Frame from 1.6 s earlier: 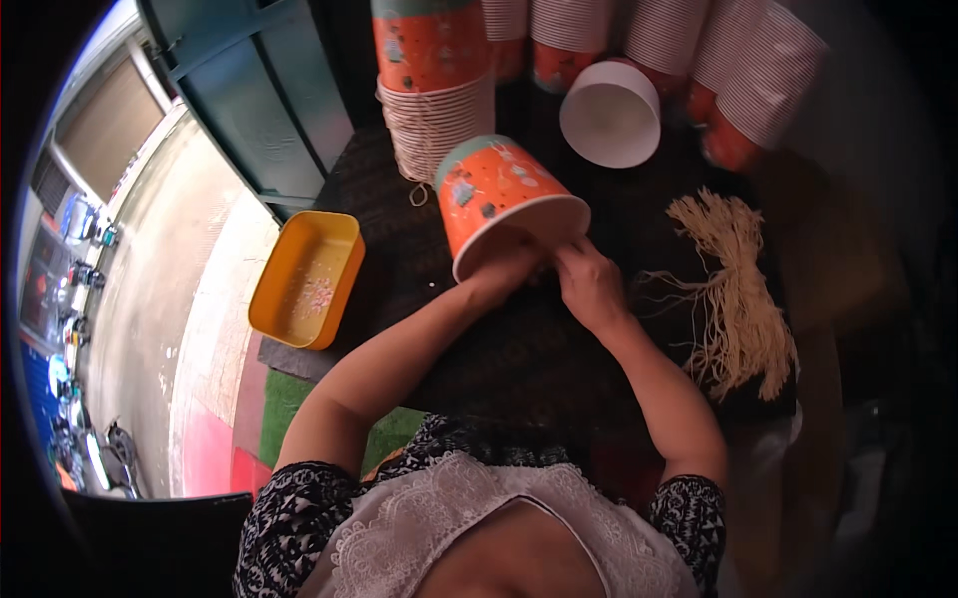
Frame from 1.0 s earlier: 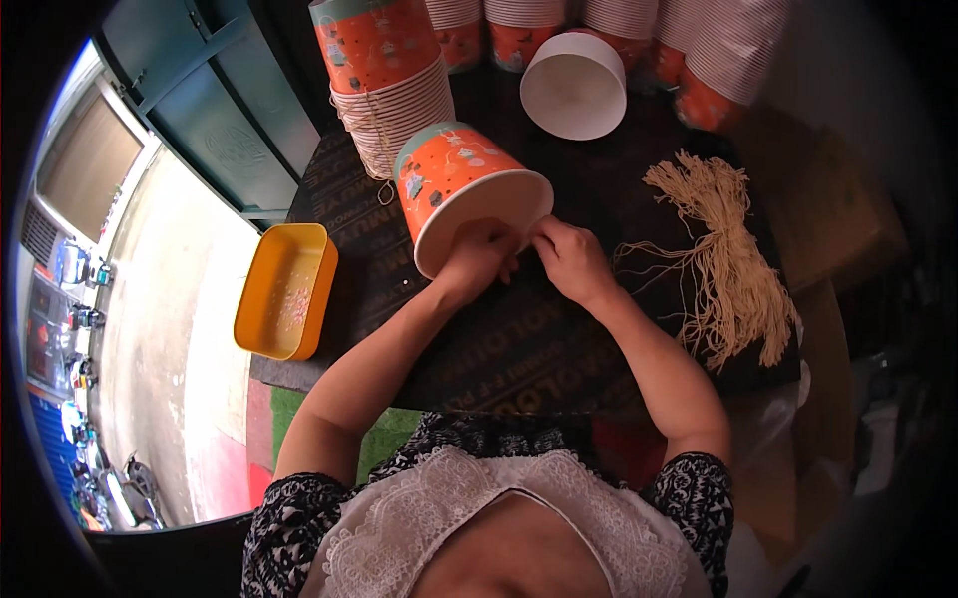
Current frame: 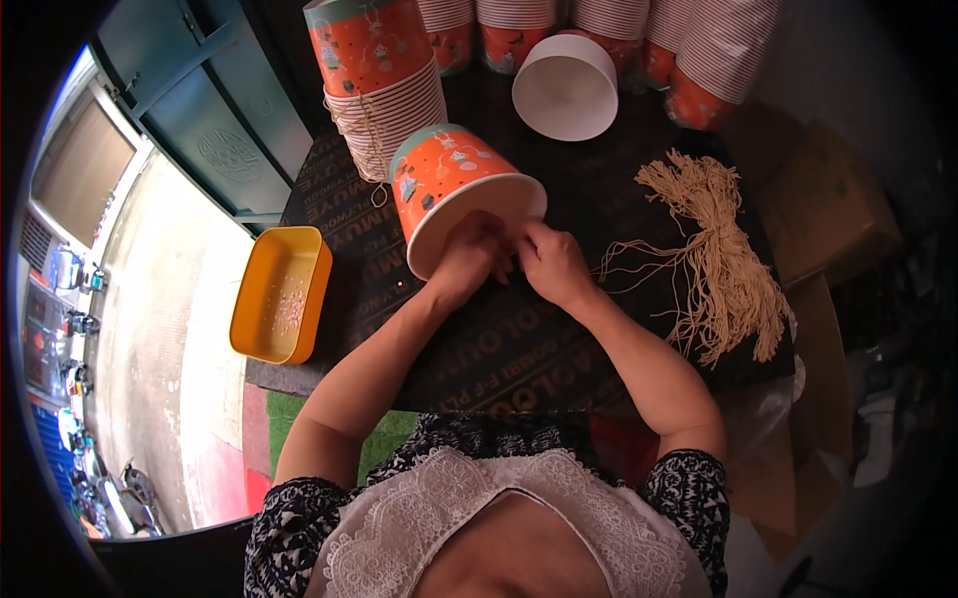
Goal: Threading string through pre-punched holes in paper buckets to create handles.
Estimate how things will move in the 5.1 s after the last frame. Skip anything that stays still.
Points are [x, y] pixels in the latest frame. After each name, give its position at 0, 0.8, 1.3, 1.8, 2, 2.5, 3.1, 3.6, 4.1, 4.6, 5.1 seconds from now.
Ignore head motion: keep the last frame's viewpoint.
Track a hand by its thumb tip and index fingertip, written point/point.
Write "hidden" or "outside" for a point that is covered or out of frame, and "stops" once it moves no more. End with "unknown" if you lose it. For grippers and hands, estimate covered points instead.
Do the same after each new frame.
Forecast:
left hand: [499, 239]/[505, 227] [515, 244]/[516, 244] [513, 246]/[513, 239] [510, 253]/[511, 243] [510, 256]/[510, 246] [514, 249]/[511, 244] [509, 244]/[508, 240] [508, 252]/[504, 246] [510, 245]/[509, 233] [495, 246]/[494, 232] [495, 251]/[496, 235]
right hand: [518, 240]/[518, 232] [539, 222]/[530, 218] [512, 257]/[498, 254] [528, 271]/[521, 264] [538, 234]/[534, 223] [525, 241]/[530, 238] [520, 247]/[523, 248] [530, 237]/[527, 232] [526, 236]/[516, 225] [525, 240]/[512, 220] [520, 239]/[506, 231]

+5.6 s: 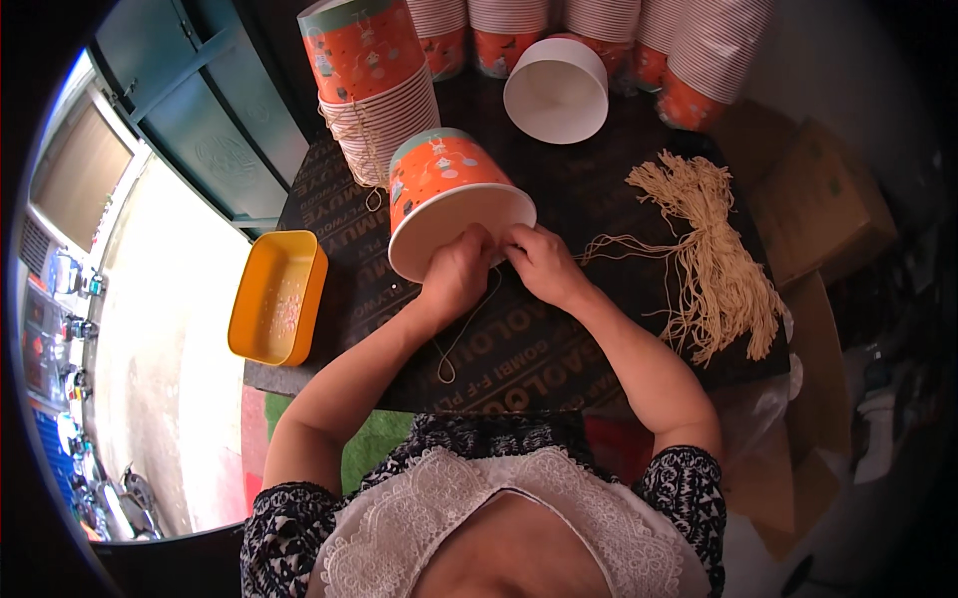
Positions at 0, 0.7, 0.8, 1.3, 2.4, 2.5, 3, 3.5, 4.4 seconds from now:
single beige string: [460, 333] [464, 332] [464, 331] [467, 324] [473, 319] [476, 318] [481, 309] [519, 286] [515, 304]
left hand: [485, 252]/[484, 244] [484, 248]/[482, 244] [482, 247]/[481, 242] [489, 249]/[487, 250] [493, 229]/[496, 249] [494, 228]/[498, 246] [495, 230]/[501, 245] [502, 230]/[501, 245] [505, 248]/[508, 239]
right hand: [509, 249]/[508, 244] [516, 273]/[514, 265] [519, 274]/[517, 267] [520, 276]/[516, 267] [515, 241]/[515, 224] [509, 245]/[510, 229] [518, 241]/[516, 241] [533, 242]/[527, 229] [515, 238]/[517, 239]

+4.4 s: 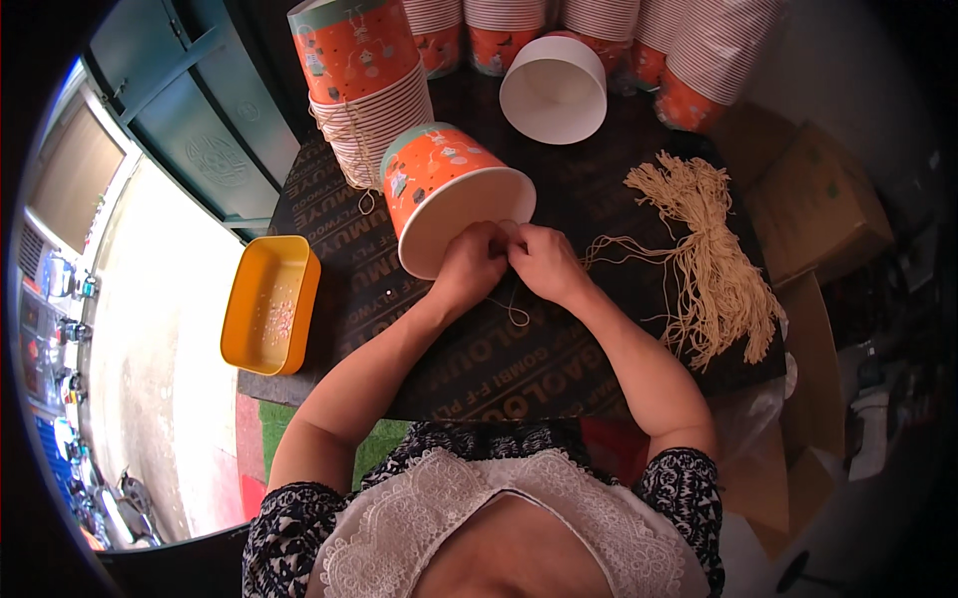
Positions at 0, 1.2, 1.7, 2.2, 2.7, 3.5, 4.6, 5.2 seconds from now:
left hand: [502, 251]/[505, 241] [496, 235]/[495, 241] [488, 231]/[490, 236] [477, 241]/[475, 234] [483, 250]/[483, 247] stops
right hand: [512, 242]/[514, 242] [507, 245]/[509, 231] [498, 245]/[503, 243] [498, 241]/[502, 241] [499, 240]/[503, 237] [499, 249]/[498, 244] stops

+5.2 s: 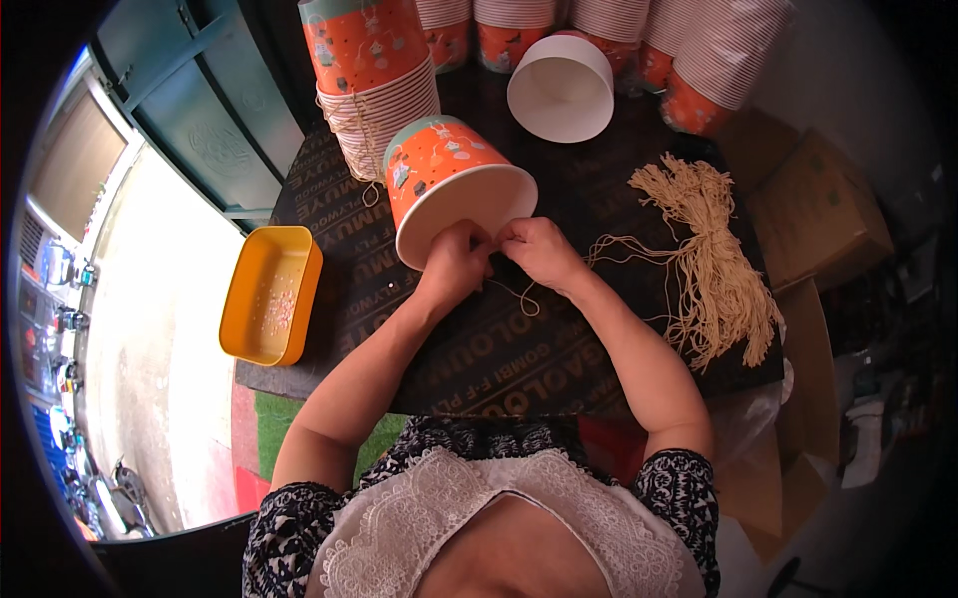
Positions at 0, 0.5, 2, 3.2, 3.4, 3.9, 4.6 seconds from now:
orange patterned paper bucket: [455, 190] [466, 185] [448, 185] [427, 240] [421, 225] [398, 192] [418, 202]
single beige string: [522, 299] [522, 299] [504, 280] [489, 296] [487, 298] [503, 229] [492, 243]
left hand: [489, 243]/[490, 246] [498, 253]/[494, 254] [466, 244]/[460, 246] [401, 266]/[372, 229] [378, 256]/[362, 232] [361, 249]/[376, 248] [400, 254]/[396, 234]
right hand: [506, 244]/[496, 242] [504, 242]/[497, 243] [515, 245]/[518, 246] [487, 225]/[486, 211] [488, 240]/[488, 197] [568, 295]/[570, 301] [541, 205]/[541, 195]

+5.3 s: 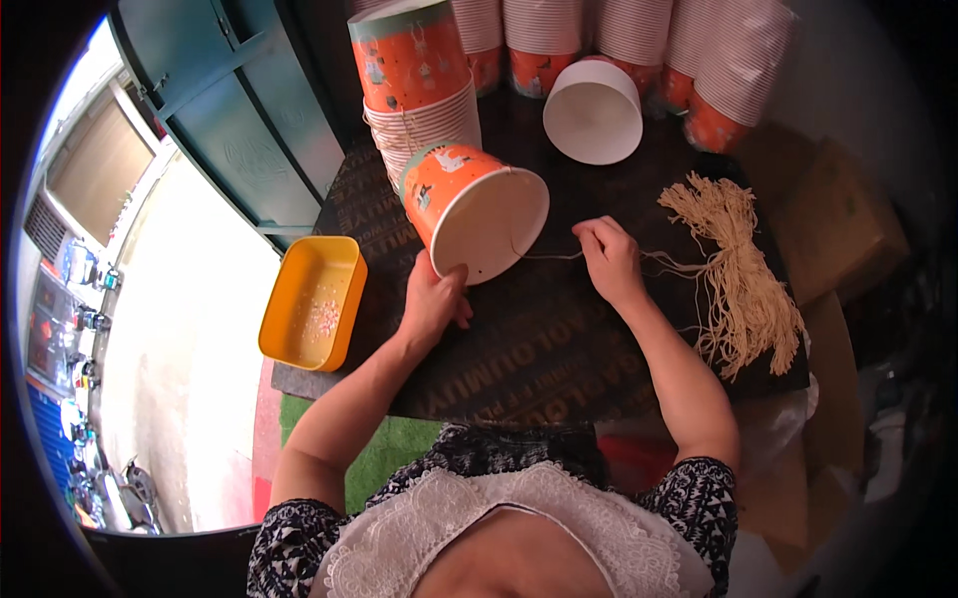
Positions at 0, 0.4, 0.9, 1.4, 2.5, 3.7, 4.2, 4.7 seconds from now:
orange patterned paper bucket: [473, 211] [475, 217] [480, 215] [488, 207] [489, 210] [455, 220] [441, 225] [461, 215]
single beige string: [531, 257] [525, 265] [527, 264] [530, 262] [534, 271] [524, 284] [506, 266] [548, 230]
left hand: [463, 269]/[459, 262] [462, 280]/[457, 263] [467, 278]/[459, 261] [466, 267]/[463, 254] [469, 269]/[464, 258] [518, 295]/[516, 299] [513, 303]/[506, 306] [451, 290]/[456, 264]
right hand: [586, 229]/[580, 228] [582, 247]/[578, 244] [578, 249]/[573, 247] [570, 248]/[566, 247] [613, 229]/[600, 262] [541, 280]/[536, 270] [536, 290]/[534, 284] [610, 214]/[609, 213]

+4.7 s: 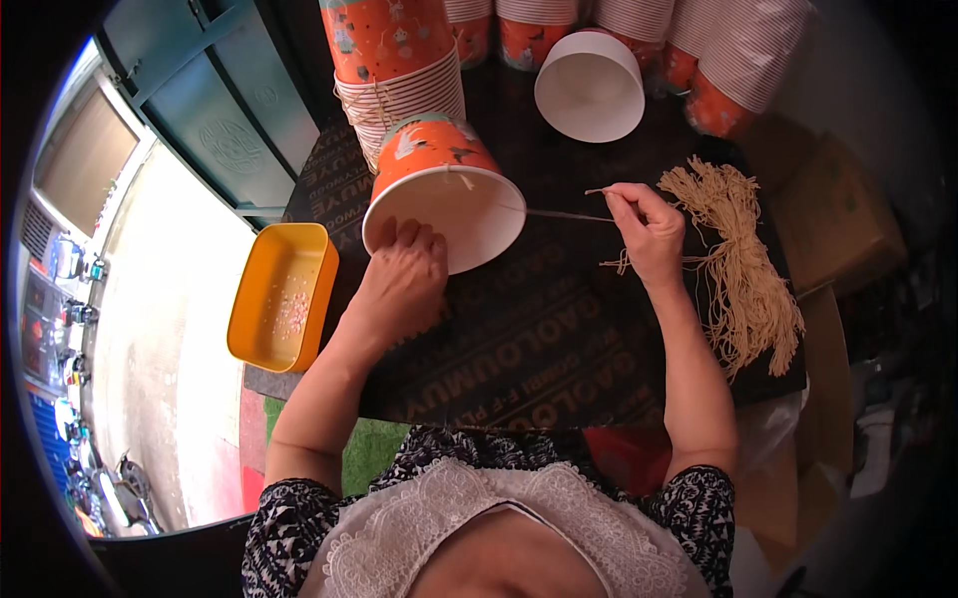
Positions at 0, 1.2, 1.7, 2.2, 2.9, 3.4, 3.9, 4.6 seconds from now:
orange patterned paper bucket: [442, 194] [452, 160] [480, 174] [484, 179] [485, 180] [488, 184] [468, 189] [464, 212]
single beige string: [539, 212] [510, 267] [503, 295] [501, 301] [503, 304] [504, 306] [513, 304] [517, 310]
left hand: [431, 278]/[435, 248] [469, 241]/[475, 234] [476, 255]/[481, 251] [483, 266]/[491, 259] [485, 268]/[495, 263] [493, 275]/[501, 269] [494, 288]/[507, 262] [480, 268]/[487, 246]
right hand: [609, 197]/[607, 195] [578, 240]/[586, 247] [554, 272]/[572, 287] [546, 275]/[566, 290] unknown

